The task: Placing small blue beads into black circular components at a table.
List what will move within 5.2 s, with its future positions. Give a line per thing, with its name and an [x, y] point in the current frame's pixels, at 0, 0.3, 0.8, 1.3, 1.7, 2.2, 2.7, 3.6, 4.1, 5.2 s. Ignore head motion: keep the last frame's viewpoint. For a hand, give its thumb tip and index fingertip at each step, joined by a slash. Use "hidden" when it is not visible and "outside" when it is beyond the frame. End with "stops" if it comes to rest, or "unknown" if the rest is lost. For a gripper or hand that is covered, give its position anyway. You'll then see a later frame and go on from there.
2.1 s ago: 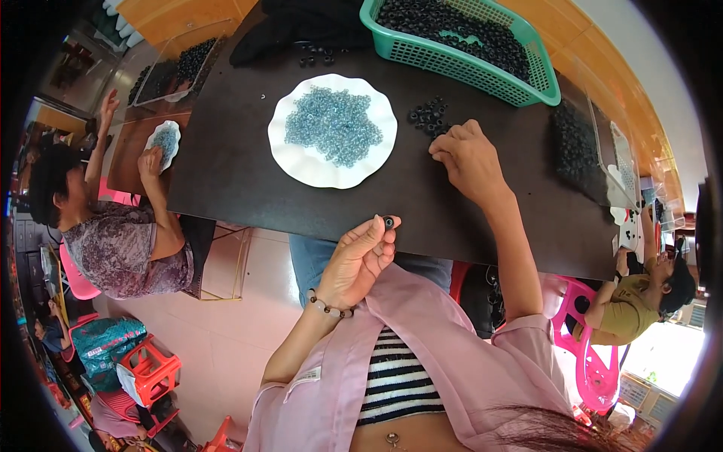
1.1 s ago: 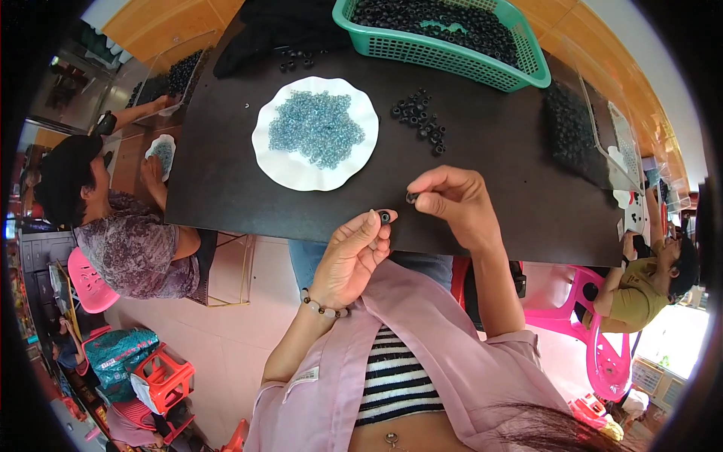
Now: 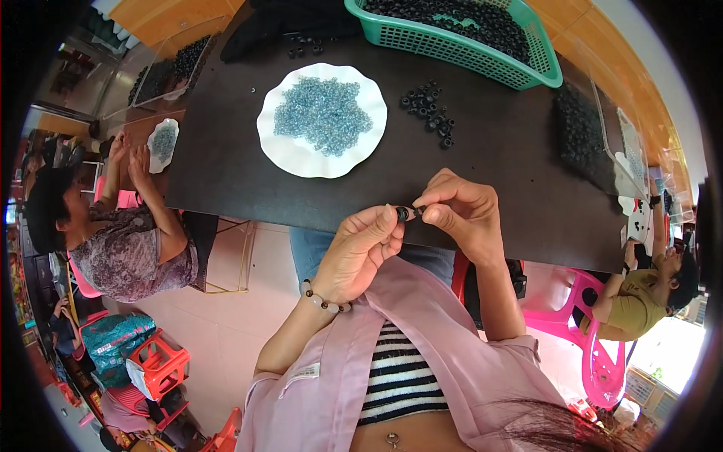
small black ring component: [402, 214] [404, 211] [403, 215] [402, 219] [403, 233] [410, 249] [414, 263] [424, 266] [427, 239] hidden
small black round cap: [419, 211] [417, 211] [415, 214] [409, 217] [407, 233] [412, 249] [415, 263] [425, 266] [428, 239] hidden
left hand: [383, 209]/[403, 215] [386, 206]/[404, 215] [387, 209]/[403, 218] [384, 214]/[401, 216] [390, 225]/[402, 228] [400, 245]/[407, 253] [398, 258]/[410, 272] [415, 266]/[427, 274] [414, 238]/[426, 241] [414, 201]/[431, 206]
right hand: [421, 216]/[419, 204] [416, 224]/[421, 204] [415, 229]/[421, 207] [409, 230]/[415, 212] [410, 246]/[410, 215] [420, 273]/[395, 233] [419, 285]/[404, 253] [426, 284]/[415, 258] [447, 277]/[419, 227] [479, 210]/[489, 197]

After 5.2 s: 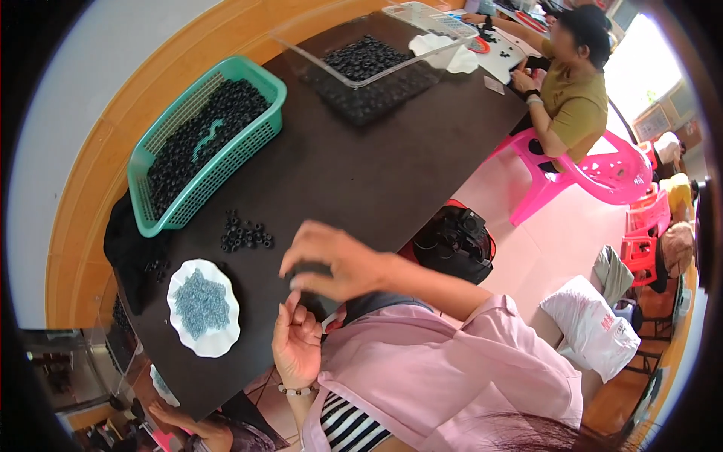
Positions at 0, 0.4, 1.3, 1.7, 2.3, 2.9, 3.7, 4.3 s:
small black ring component: hidden hidden hidden hidden hidden [257, 265] [284, 323] [272, 336]
left hand: [278, 308]/[293, 296] [280, 319]/[291, 304] [281, 330]/[292, 319] [279, 328]/[288, 312] [283, 325]/[290, 309] [277, 324]/[286, 309] [279, 329]/[291, 314] [264, 344]/[277, 330]
right hand: [300, 280]/[291, 268] [357, 40]/[354, 22] [281, 246]/[276, 245] [278, 229]/[267, 222] [271, 230]/[261, 225] [267, 270]/[256, 258] [292, 324]/[276, 314] [246, 261]/[243, 255]

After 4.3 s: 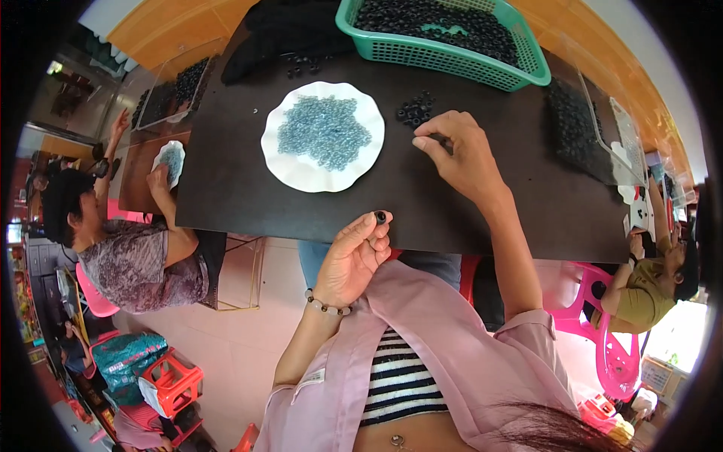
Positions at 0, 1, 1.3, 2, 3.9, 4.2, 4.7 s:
small black ring component: [381, 217] [354, 223] [355, 221] [394, 214] [403, 209] [406, 214] [404, 217]
small translucent blue bead: hidden hidden [330, 151] [397, 211] hidden hidden hidden
left hand: [367, 217]/[388, 216] [339, 225]/[360, 223] [340, 222]/[361, 219] [382, 216]/[396, 214] [391, 210]/[408, 210] [394, 214]/[408, 216] [393, 218]/[407, 216]
right hand: [423, 142]/[425, 135] [336, 168]/[331, 166] [344, 153]/[341, 148] [406, 210]/[405, 205] [426, 210]/[429, 201] [423, 214]/[426, 205] [421, 216]/[420, 207]

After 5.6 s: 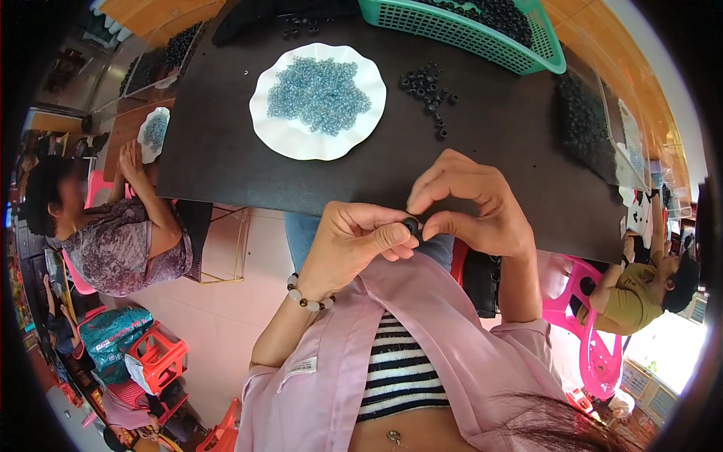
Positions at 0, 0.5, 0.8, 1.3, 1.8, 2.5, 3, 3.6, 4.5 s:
small black ring component: [411, 226] [426, 284] [425, 254] [424, 209] [421, 210] [425, 232] [429, 238] [420, 225] [421, 222]
small black round cap: [415, 225] [428, 284] [428, 254] [426, 209] [422, 210] [427, 232] [430, 239] [422, 226] [425, 223]
left hand: [405, 227]/[412, 220] [416, 285]/[428, 270] [424, 326]/[429, 310] [418, 211]/[423, 211] [413, 212]/[417, 207] [416, 231]/[419, 233] [422, 239]/[423, 242] [411, 230]/[416, 222] [409, 219]/[413, 231]
right hand: [424, 229]/[424, 213] [440, 281]/[407, 260] [439, 312]/[420, 307] [440, 217]/[417, 188] [449, 209]/[417, 193] [442, 251]/[415, 221] [444, 253]/[419, 226] [449, 252]/[428, 209] [428, 225]/[438, 220]

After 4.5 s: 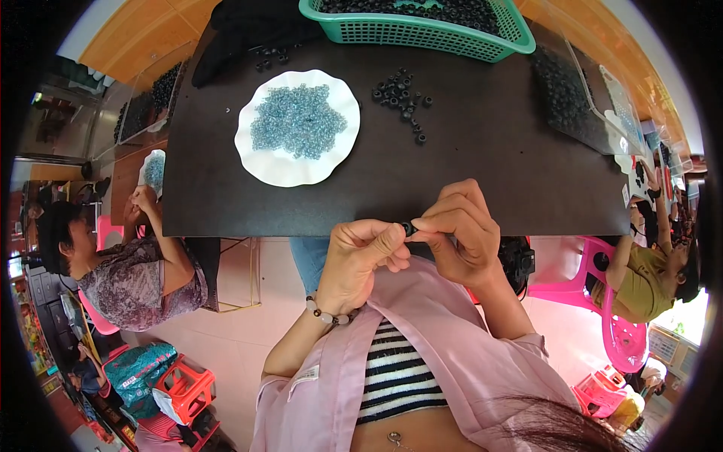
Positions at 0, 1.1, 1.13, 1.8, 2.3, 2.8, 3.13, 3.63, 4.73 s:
small black ring component: [407, 228] [422, 254] [423, 254] hidden hidden hidden hidden hidden hidden
small black round cap: [410, 228] [423, 254] [424, 254] hidden hidden hidden hidden hidden hidden
left hand: [394, 226]/[401, 238] [412, 251]/[417, 255] [414, 252]/[419, 256] [368, 195]/[383, 188] [376, 201]/[388, 184] unknown
right hand: [413, 230]/[421, 224] [434, 275]/[404, 243] [436, 276]/[405, 243] [585, 104]/[588, 85] [544, 50]/[543, 40] [446, 109]/[439, 101] [426, 123]/[410, 114] [417, 118]/[413, 109] [406, 210]/[406, 185]

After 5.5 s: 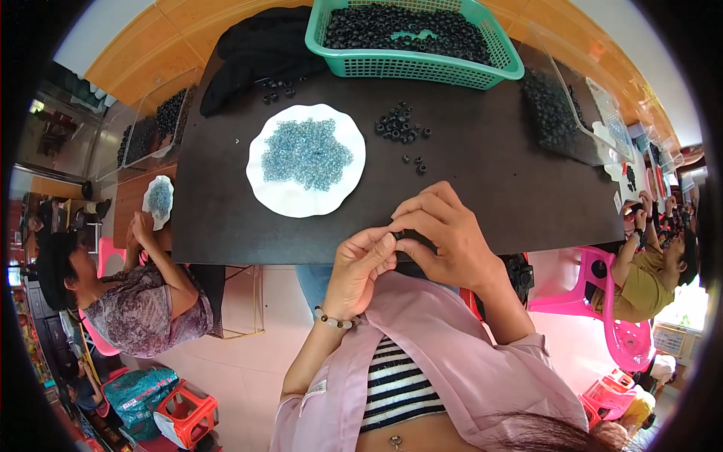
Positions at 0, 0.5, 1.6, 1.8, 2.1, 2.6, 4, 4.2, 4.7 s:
small black ring component: [396, 234] [393, 240] [359, 251] [370, 241] [357, 227] [332, 222] [323, 222] stops
left hand: [385, 239]/[395, 230] [380, 242]/[393, 239] [347, 250]/[374, 241] [355, 245]/[376, 245] [352, 230]/[368, 228] [321, 223]/[339, 222] [313, 222]/[331, 221] stops
right hand: [407, 240]/[402, 227] [399, 253]/[393, 231] [373, 258]/[357, 242] [379, 253]/[368, 238] [368, 233]/[352, 218] [343, 164]/[333, 151] [316, 103]/[312, 101] [308, 116]/[307, 113] [298, 157]/[289, 157]

